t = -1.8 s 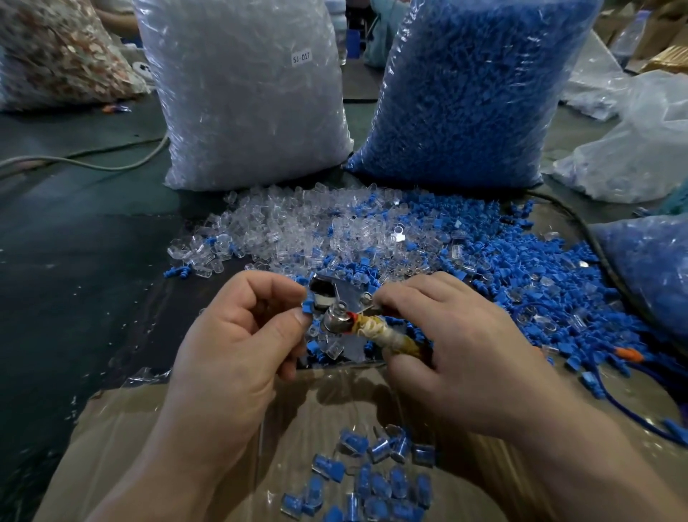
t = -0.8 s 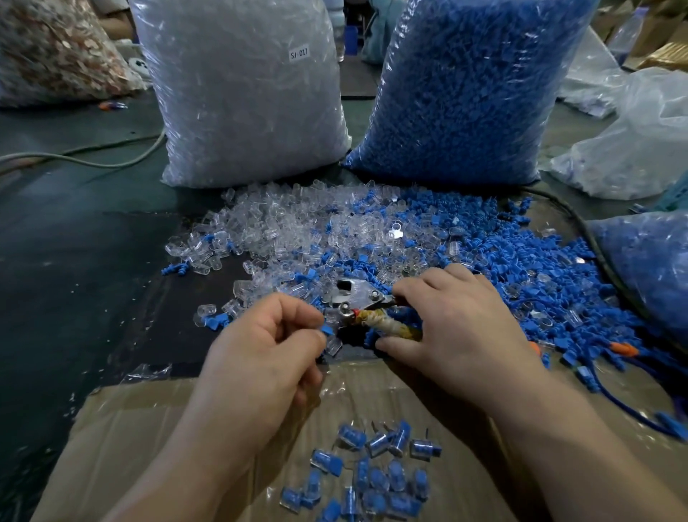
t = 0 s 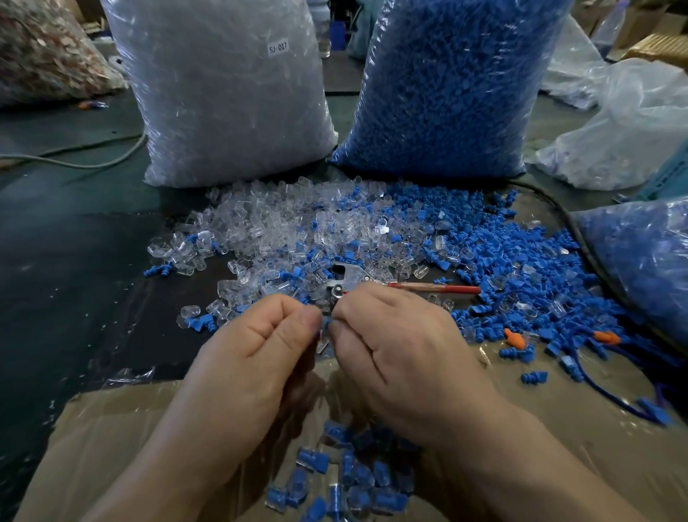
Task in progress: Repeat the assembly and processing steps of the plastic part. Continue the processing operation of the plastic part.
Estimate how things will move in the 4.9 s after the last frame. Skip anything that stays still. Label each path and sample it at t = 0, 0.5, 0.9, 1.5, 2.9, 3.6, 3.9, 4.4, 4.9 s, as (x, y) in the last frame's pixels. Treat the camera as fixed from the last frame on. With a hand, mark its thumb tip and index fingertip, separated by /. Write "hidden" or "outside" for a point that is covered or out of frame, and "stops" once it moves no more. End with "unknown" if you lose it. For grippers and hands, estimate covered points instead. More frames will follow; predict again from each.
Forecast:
pliers with red and yellow taped handles: (376, 284) (376, 284) (376, 284) (376, 284) (376, 284) (370, 295) (369, 294) (341, 298) (339, 304)
small blue and clear plastic part: hidden hidden hidden hidden (337, 325) (311, 317) (306, 316) (284, 292) (277, 288)
left hand: (320, 304)/(318, 342) (329, 416)/(335, 393) (313, 348)/(305, 338) (303, 334)/(316, 303) (341, 321)/(335, 313) (305, 324)/(305, 324) (296, 322)/(300, 319) (269, 303)/(277, 289) (267, 297)/(268, 286)
right hand: (329, 320)/(344, 345) (325, 364)/(342, 352) (304, 347)/(320, 333) (344, 340)/(356, 337) (332, 315)/(333, 321) (373, 320)/(384, 258) (373, 320)/(384, 265) (362, 334)/(350, 271) (362, 341)/(344, 286)

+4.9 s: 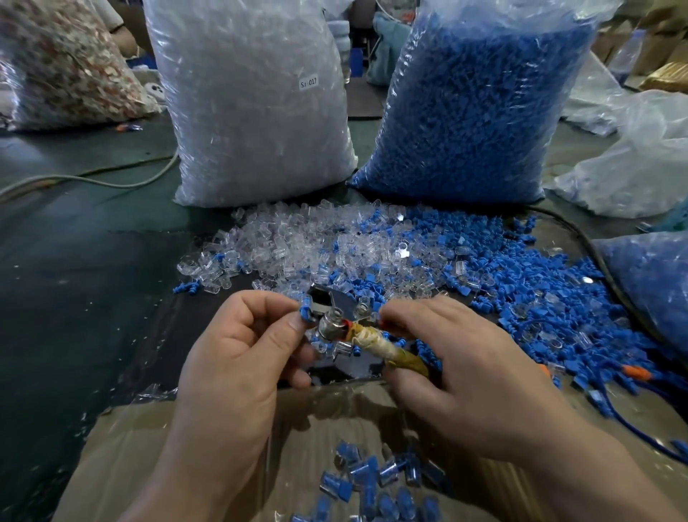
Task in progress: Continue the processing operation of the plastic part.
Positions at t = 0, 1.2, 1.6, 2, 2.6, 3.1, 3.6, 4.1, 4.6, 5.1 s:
pliers with red and yellow taped handles: (368, 333) (399, 315) (419, 311) stops
small blue and clear plastic part: (304, 313) (349, 355) (359, 348) (361, 343) (362, 383) hidden hidden hidden hidden hidden
small blue and clear plastic part: hidden hidden hidden hidden hidden hidden hidden (377, 341) (376, 337) (358, 336)
left hand: (295, 321)/(296, 311) (341, 353)/(350, 341) (354, 351)/(358, 337) (337, 336)/(354, 338) (358, 386)/(363, 366) (370, 403)/(367, 384) (351, 365)/(343, 332) (331, 341)/(340, 317) (323, 341)/(334, 319) (354, 352)/(339, 324)
right hand: (388, 370)/(369, 313) (386, 340)/(401, 291) (366, 342)/(371, 358) (376, 334)/(386, 358) (383, 364)/(414, 404) (374, 361)/(407, 339) (350, 359)/(366, 346) (371, 343)/(372, 340) (381, 327)/(375, 328) (371, 339)/(361, 339)

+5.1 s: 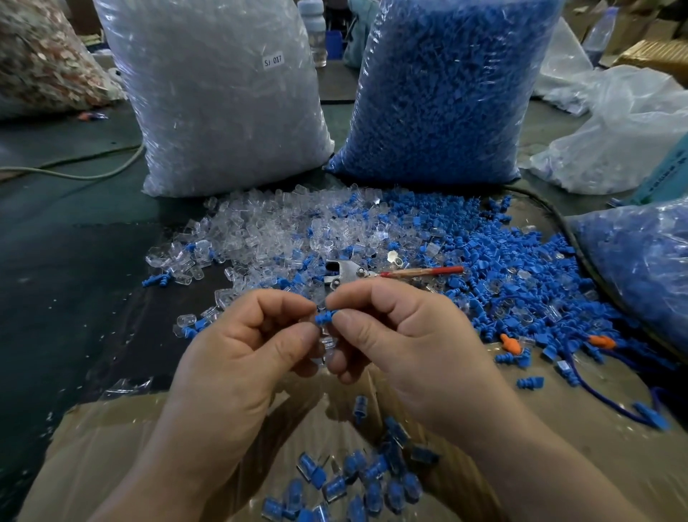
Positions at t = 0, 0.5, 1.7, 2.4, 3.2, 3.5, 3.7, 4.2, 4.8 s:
pliers with red and yellow taped handles: (374, 276) (374, 276) (372, 289) (370, 287) (344, 319) (340, 320) (355, 306) (368, 298) (368, 298)
small blue and clear plastic part: (323, 317) (321, 326) (301, 322) (301, 321) (284, 307) (280, 306) (295, 324) (328, 327) (334, 367)
left hand: (316, 333)/(307, 307) (309, 338)/(313, 325) (306, 338)/(301, 317) (297, 333)/(298, 318) (283, 319)/(284, 301) (271, 315)/(273, 301) (288, 335)/(292, 326) (314, 325)/(329, 319) (332, 364)/(336, 353)
right hand: (336, 320)/(323, 319) (330, 328)/(318, 324) (365, 322)/(380, 253) (382, 313)/(385, 264) (352, 351)/(337, 302) (346, 354)/(348, 317) (355, 336)/(370, 285) (336, 321)/(340, 331) (336, 356)/(355, 375)

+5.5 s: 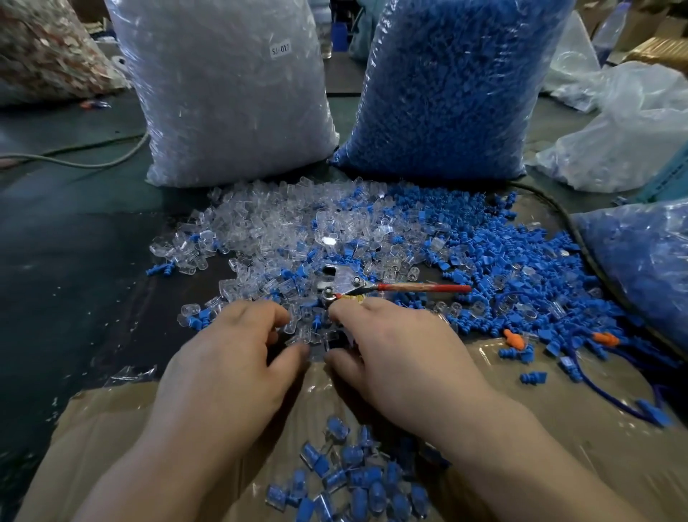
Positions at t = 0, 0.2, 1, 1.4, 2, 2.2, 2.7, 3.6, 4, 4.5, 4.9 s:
pliers with red and yellow taped handles: (369, 293) (369, 293) (369, 293) (369, 293) (369, 293) (369, 293) (369, 293) (369, 293) (364, 297) (362, 257) (333, 310)
small blue and clear plastic part: hidden hidden hidden hidden hidden (337, 340) (325, 323) (318, 324) (317, 325) (294, 304) (278, 302)
left hand: (312, 339)/(299, 315) (322, 344)/(311, 321) (356, 362)/(339, 360) (290, 321)/(292, 317) (301, 318)/(305, 314) (321, 338)/(330, 344) (316, 316)/(317, 324) (319, 334)/(314, 323) (313, 339)/(314, 324) (296, 317)/(294, 303) (281, 314)/(277, 294)
right hand: (318, 346)/(328, 320) (314, 339)/(331, 333) (337, 325)/(358, 363) (344, 334)/(346, 327) (354, 332)/(340, 330) (352, 314)/(337, 311) (331, 323)/(335, 310) (339, 331)/(325, 279) (359, 323)/(378, 259) (369, 285)/(381, 252) (352, 343)/(346, 289)

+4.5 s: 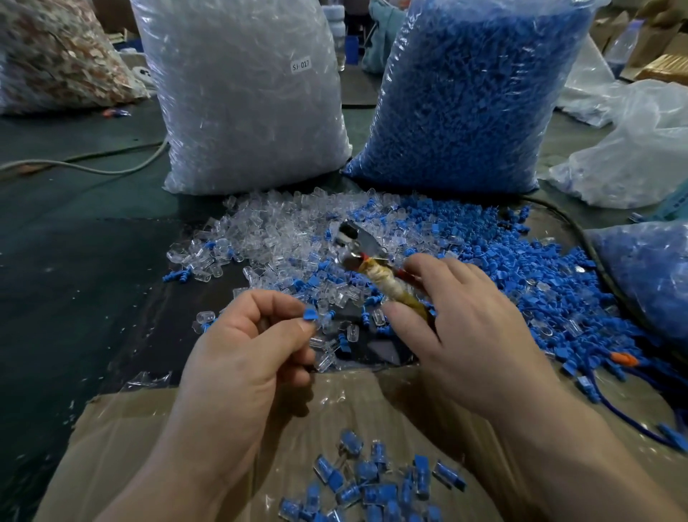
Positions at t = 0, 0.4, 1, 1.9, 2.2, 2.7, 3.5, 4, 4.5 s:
pliers with red and yellow taped handles: (381, 271) (354, 325) (357, 324) (387, 301) stops
small blue and clear plastic part: (310, 314) (295, 312) (296, 310) (335, 332) (335, 331) (357, 364) hidden hidden hidden
left hand: (311, 328)/(309, 314) (298, 325)/(294, 304) (297, 325)/(293, 306) (327, 332)/(335, 322) (327, 316)/(335, 351) (350, 362)/(352, 349) (340, 354)/(331, 338) (326, 341)/(337, 340) (318, 341)/(332, 323)
right hand: (385, 298)/(395, 265) (368, 357)/(361, 301) (356, 361)/(364, 327) (336, 345)/(343, 341) (347, 338)/(351, 343) (361, 357)/(386, 395) (343, 347)/(339, 342) (355, 321)/(341, 317) (342, 336)/(337, 324)

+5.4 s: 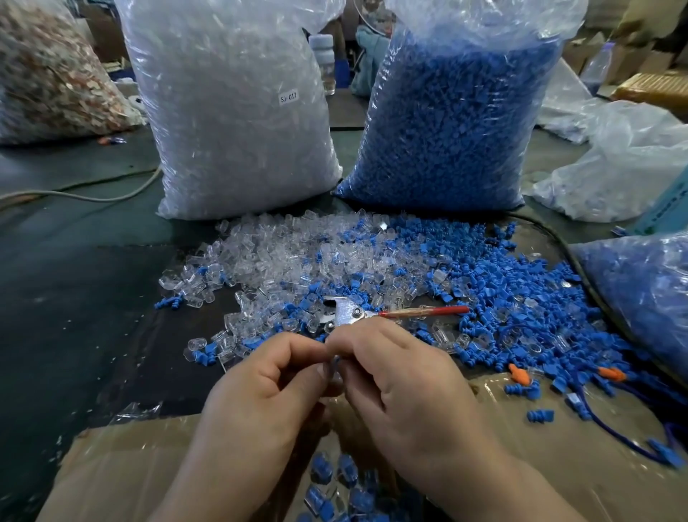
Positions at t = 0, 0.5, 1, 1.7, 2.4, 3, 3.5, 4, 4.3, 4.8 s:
pliers with red and yellow taped handles: (371, 314) (371, 314) (369, 331) (341, 337) (338, 340) (368, 318) (376, 321) stops
small blue and clear plastic part: (332, 366) (330, 371) (313, 356) (279, 326) (274, 322) (328, 369) (337, 356) (344, 374) hidden hidden
left hand: (333, 366)/(337, 353) (332, 373)/(337, 353) (306, 375)/(309, 357) (272, 335)/(275, 325) (264, 333)/(270, 326) (315, 369)/(323, 371) (331, 358)/(336, 348) (350, 394)/(347, 374) (345, 447)/(343, 423) (287, 359)/(264, 324)
right hand: (337, 362)/(318, 346) (340, 378)/(308, 349) (378, 360)/(394, 291) (373, 371)/(355, 315) (355, 374)/(351, 338) (364, 342)/(387, 293) (342, 354)/(343, 362) (352, 376)/(365, 404) (341, 391)/(375, 406) (307, 379)/(320, 355)

